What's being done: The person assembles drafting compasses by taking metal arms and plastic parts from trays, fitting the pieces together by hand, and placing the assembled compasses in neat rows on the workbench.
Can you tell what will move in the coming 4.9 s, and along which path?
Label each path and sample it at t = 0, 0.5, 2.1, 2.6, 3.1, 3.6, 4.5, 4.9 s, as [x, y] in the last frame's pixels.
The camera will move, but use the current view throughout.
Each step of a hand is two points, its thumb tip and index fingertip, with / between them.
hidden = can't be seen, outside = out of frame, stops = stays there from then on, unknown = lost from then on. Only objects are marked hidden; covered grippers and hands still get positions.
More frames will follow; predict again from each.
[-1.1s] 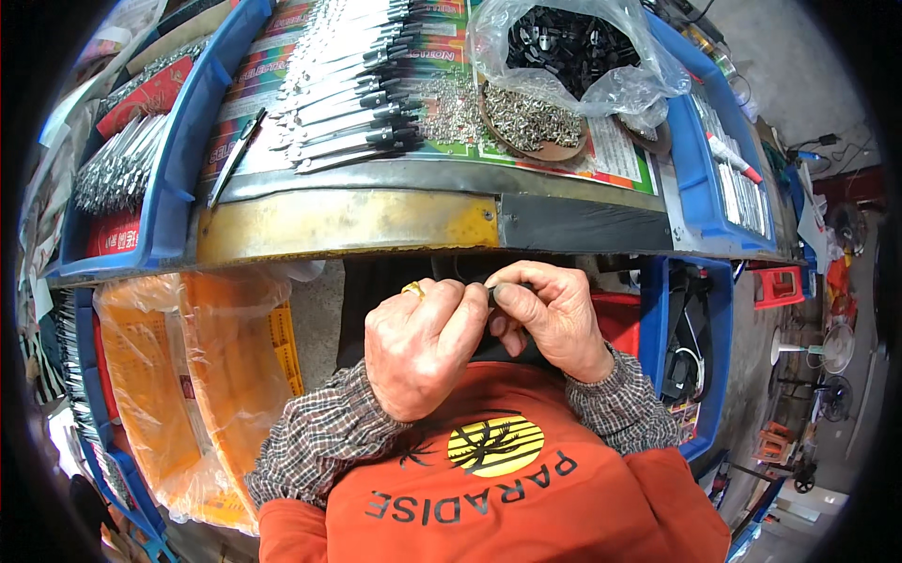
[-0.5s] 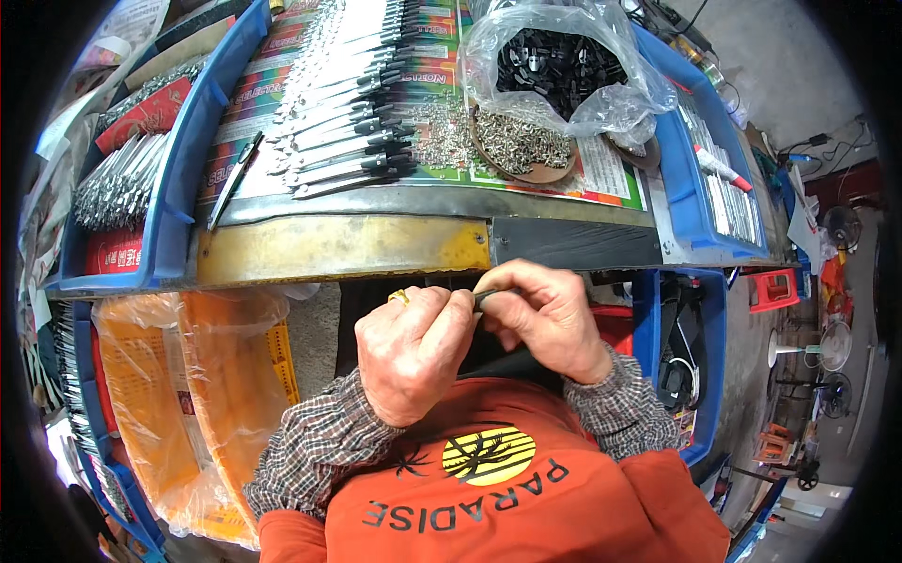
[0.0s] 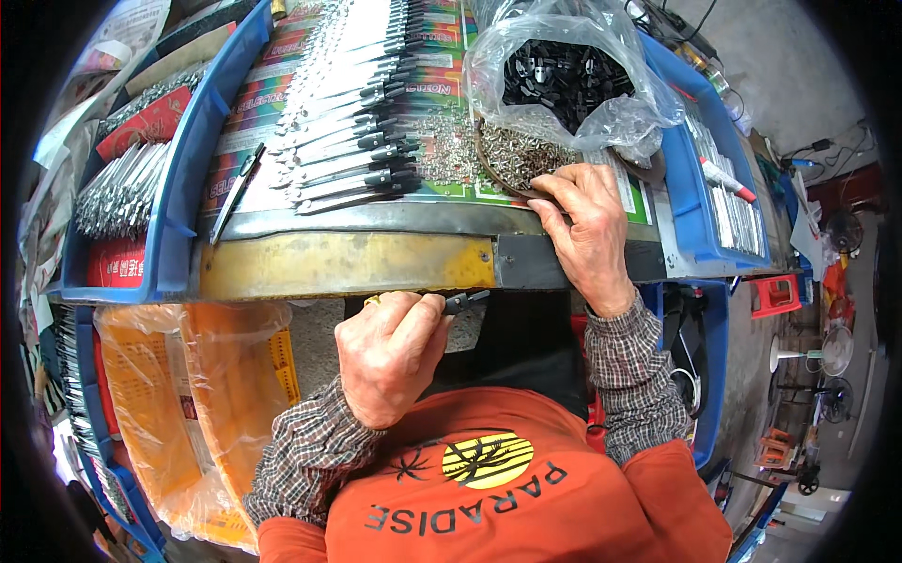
metal drafting compass with black head: [457, 303] [461, 311] [472, 324] [472, 331] [469, 327] [467, 326] [464, 315] [462, 323]
right hand: [538, 204]/[542, 180] [541, 194]/[547, 188] [482, 333]/[487, 324] [489, 324]/[478, 310] [481, 322]/[472, 317] [473, 312]/[472, 317] [472, 306]/[467, 306] [480, 313]/[467, 305]

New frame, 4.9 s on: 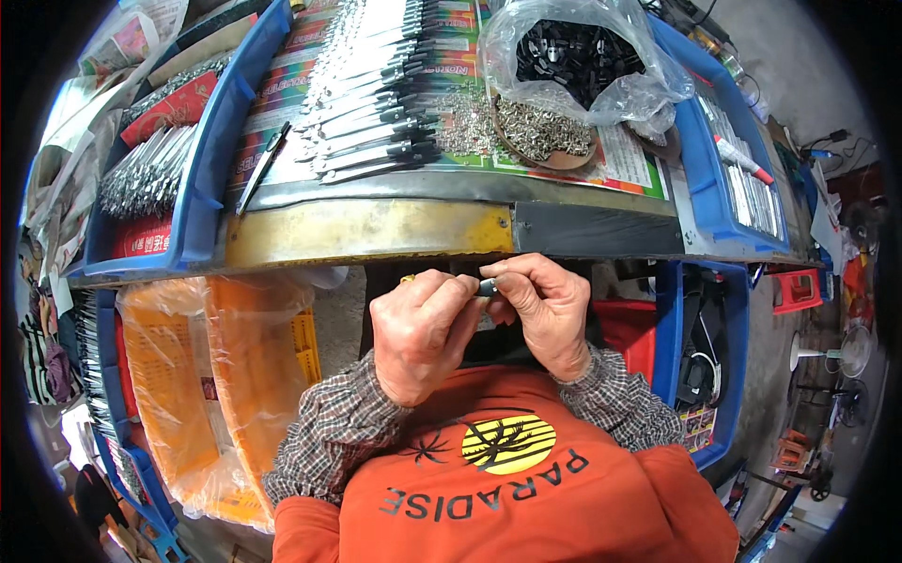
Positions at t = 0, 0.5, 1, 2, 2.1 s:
metal drafting compass with black head: [483, 287] [483, 280] [444, 241] [423, 232] [422, 230]
left hand: [475, 300]/[474, 289] [472, 299]/[476, 285] [430, 253]/[429, 244] [410, 243]/[408, 216] [410, 245]/[408, 217]
right hand: [502, 277]/[489, 270] [490, 277]/[487, 276] [595, 157]/[590, 143] outside outside

